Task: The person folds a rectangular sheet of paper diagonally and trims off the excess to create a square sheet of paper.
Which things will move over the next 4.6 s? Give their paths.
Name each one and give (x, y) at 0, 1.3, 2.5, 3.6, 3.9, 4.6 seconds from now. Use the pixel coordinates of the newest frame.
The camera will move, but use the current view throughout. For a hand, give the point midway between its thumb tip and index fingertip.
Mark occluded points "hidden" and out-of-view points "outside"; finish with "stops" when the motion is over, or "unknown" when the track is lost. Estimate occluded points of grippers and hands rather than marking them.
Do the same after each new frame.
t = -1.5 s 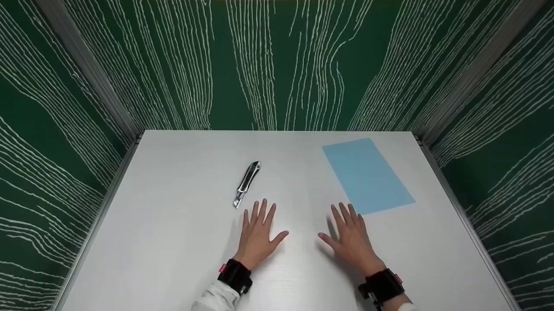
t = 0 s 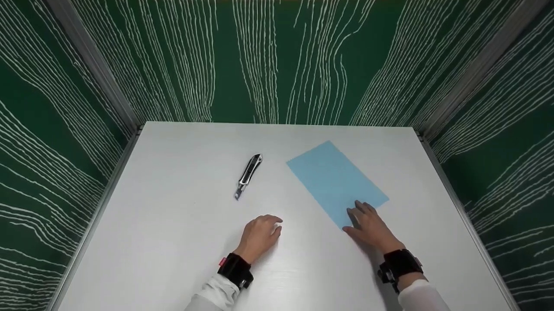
light blue sheet of paper: (337, 182) (302, 204) (291, 199) stops
left hand: (291, 222) (305, 230) (297, 222) (290, 217) (292, 213) (287, 210)
right hand: (357, 216) (330, 239) (351, 219) (354, 206) (351, 204) (343, 210)

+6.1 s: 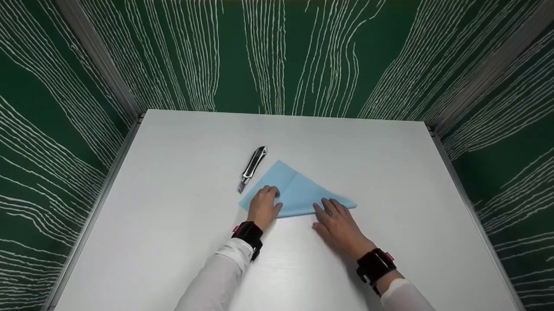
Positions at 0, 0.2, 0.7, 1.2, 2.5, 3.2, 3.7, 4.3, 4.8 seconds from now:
right hand: (326, 213) (325, 213) (325, 213) (325, 213) (320, 218) (322, 218) (331, 215) (342, 216) (348, 215)

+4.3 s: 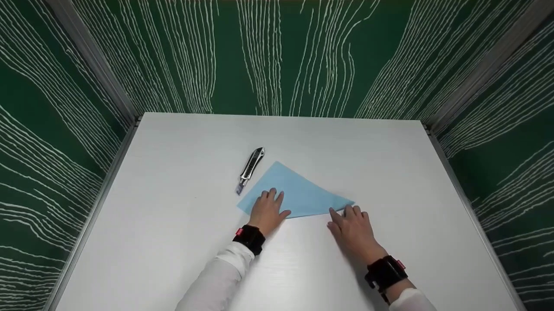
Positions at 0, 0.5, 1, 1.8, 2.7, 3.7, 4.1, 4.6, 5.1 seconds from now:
left hand: (297, 199) (296, 200) (296, 200) (296, 200) (298, 201) (297, 201) (293, 204) (299, 219) (302, 220)
right hand: (340, 215) (346, 215) (355, 215) (358, 214) (328, 218) (318, 220) stops

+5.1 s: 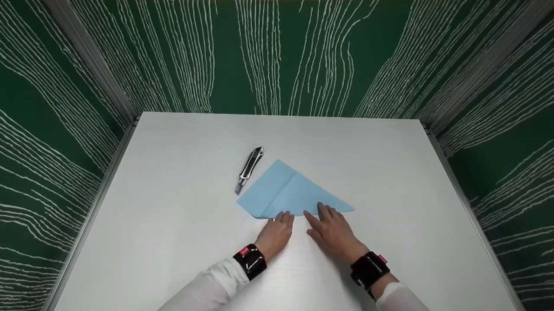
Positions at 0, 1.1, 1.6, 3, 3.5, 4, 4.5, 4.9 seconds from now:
light blue sheet of paper: (290, 194) (289, 193) (289, 193) (292, 194) (293, 192) (295, 193) (301, 200) (305, 203)
left hand: (301, 220) (296, 223) (296, 220) (274, 199) (277, 200) (281, 201) (283, 203) (279, 192)
right hand: (318, 219) (352, 217) (357, 216) (361, 215) (360, 214) (332, 194) (328, 179) (329, 185)

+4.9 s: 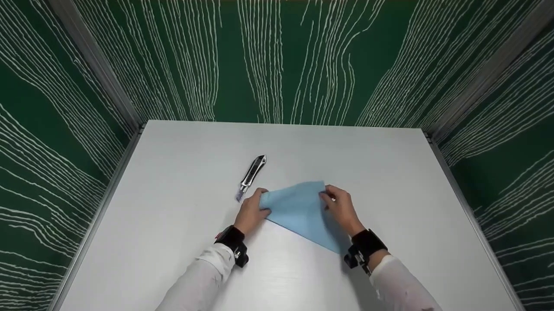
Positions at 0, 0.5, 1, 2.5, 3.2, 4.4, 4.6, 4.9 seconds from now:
left hand: (280, 200) (281, 199) (276, 199) (283, 200) (283, 205) (300, 197) (305, 195) (306, 197)

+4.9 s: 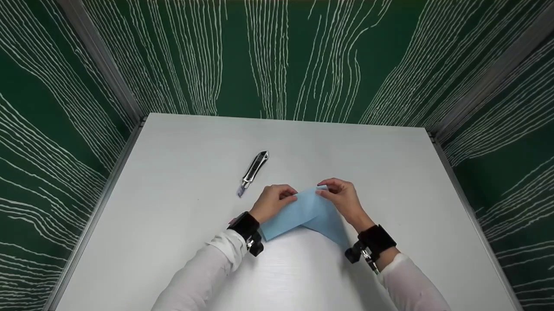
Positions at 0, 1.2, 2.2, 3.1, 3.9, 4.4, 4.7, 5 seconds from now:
light blue sheet of paper: (308, 213) (307, 210) (306, 209) (310, 207) (320, 201) stops
left hand: (309, 194) (308, 194) (315, 191) (308, 195) (288, 192) (287, 188) (284, 186) (283, 185)
right hand: (329, 187) (328, 188) (322, 188) (328, 187) (344, 178) (350, 175) stops

